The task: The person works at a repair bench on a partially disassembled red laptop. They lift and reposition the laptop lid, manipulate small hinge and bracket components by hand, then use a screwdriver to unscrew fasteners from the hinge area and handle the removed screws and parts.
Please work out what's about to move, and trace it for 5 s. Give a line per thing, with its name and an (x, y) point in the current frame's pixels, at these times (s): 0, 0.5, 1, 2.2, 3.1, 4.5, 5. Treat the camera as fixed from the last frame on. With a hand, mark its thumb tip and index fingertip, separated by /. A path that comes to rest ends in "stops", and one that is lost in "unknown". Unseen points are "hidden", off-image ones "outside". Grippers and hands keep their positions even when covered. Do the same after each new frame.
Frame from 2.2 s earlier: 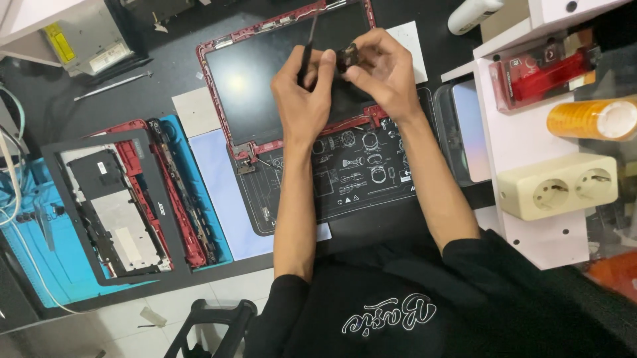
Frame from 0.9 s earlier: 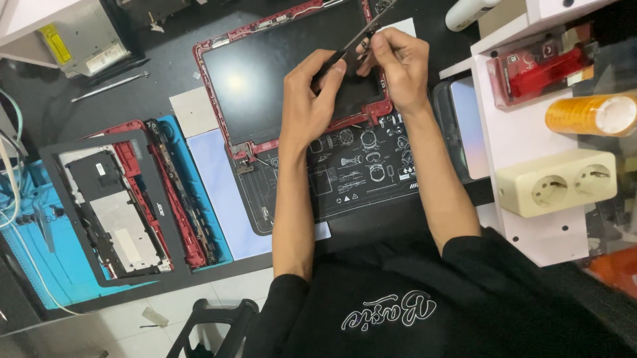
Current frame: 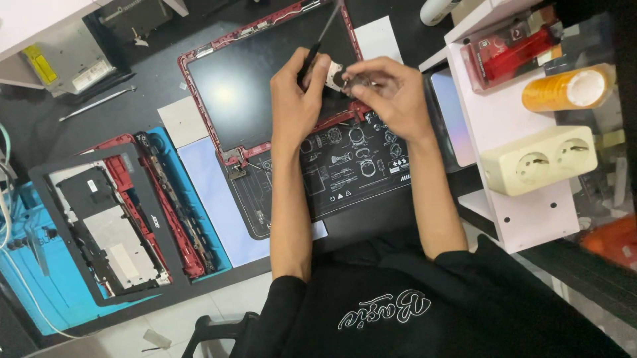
black-handled screwdriver: (317, 46) (319, 44) (317, 45) (315, 44) (314, 44) (329, 59) (327, 73)
metal laptop hinge bracket: (339, 79) (374, 108) (368, 109) (369, 110) (367, 108) (372, 113) (372, 113)
left hand: (321, 57)/(320, 66) (318, 58)/(320, 65) (315, 58)/(319, 66) (314, 57)/(318, 64) (314, 55)/(317, 63) (312, 74)/(309, 61) (308, 79)/(309, 68)
right hand: (355, 91)/(350, 71) (378, 123)/(383, 108) (373, 124)/(378, 107) (376, 124)/(380, 110) (378, 125)/(369, 106) (387, 69)/(415, 32) (382, 68)/(384, 59)

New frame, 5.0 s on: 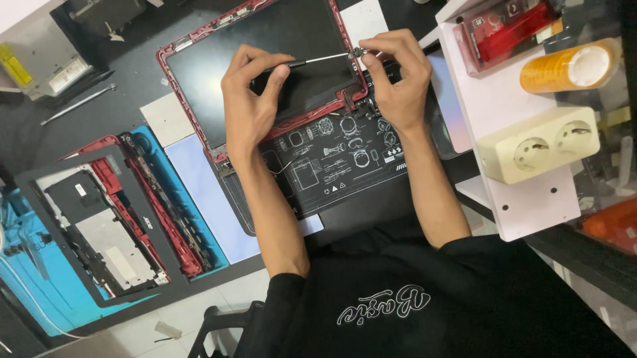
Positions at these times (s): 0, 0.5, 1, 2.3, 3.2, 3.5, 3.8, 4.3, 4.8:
black-handled screwdriver: (307, 62) (304, 61) (304, 64) (299, 61) (302, 63) (301, 63) (300, 63) (301, 63) (293, 38)
left hand: (286, 69)/(287, 57) (286, 68)/(286, 57) (286, 71)/(285, 61) (274, 68)/(274, 60) (278, 68)/(277, 63) (276, 68)/(276, 62) (276, 68)/(276, 62) (271, 65)/(262, 57) (237, 26)/(252, 23)
right hand: (364, 52)/(365, 43) (360, 57)/(368, 51) (359, 59)/(362, 49) (385, 42)/(382, 44) (365, 50)/(369, 47) (373, 47)/(377, 43) (373, 46)/(377, 44) (373, 47)/(375, 45) (375, 43)/(376, 37)

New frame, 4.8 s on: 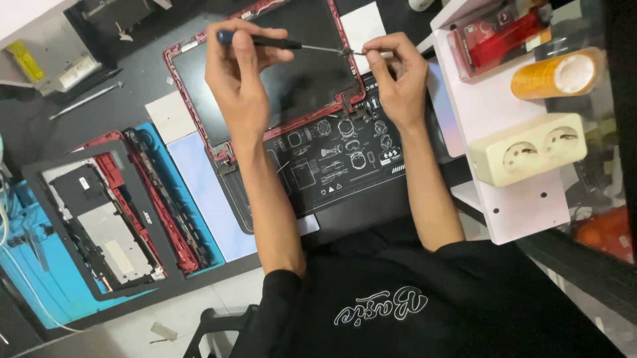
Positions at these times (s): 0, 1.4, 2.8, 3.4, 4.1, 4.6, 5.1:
black-handled screwdriver: (291, 45) (338, 37) (335, 55) (333, 50) (336, 50) (345, 40) (342, 50)
left hand: (237, 34)/(252, 32) (343, 23)/(336, 24) (322, 26)/(321, 32) (320, 26)/(317, 31) (333, 27)/(329, 29) (359, 35)/(339, 37) (360, 42)/(337, 51)
right hand: (370, 50)/(371, 44) (354, 110)/(358, 85) (363, 99)/(370, 94) (362, 99)/(369, 85) (357, 105)/(356, 88) stops

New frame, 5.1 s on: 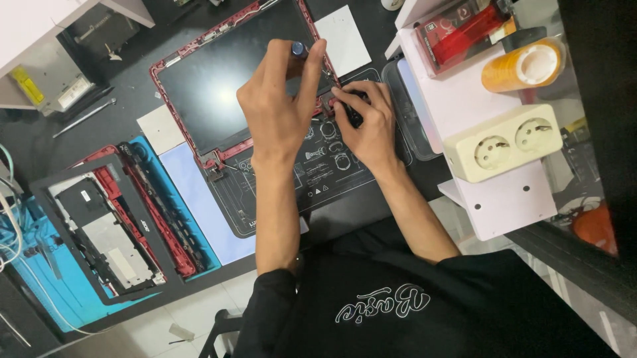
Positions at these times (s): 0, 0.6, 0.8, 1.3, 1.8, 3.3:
black-handled screwdriver: (303, 56) (323, 67) (314, 69) (321, 73) hidden hidden
left hand: (320, 46)/(297, 57) (342, 60)/(319, 74) (335, 60)/(312, 78) (335, 69)/(314, 73) (313, 80)/(306, 58) (315, 69)/(315, 54)

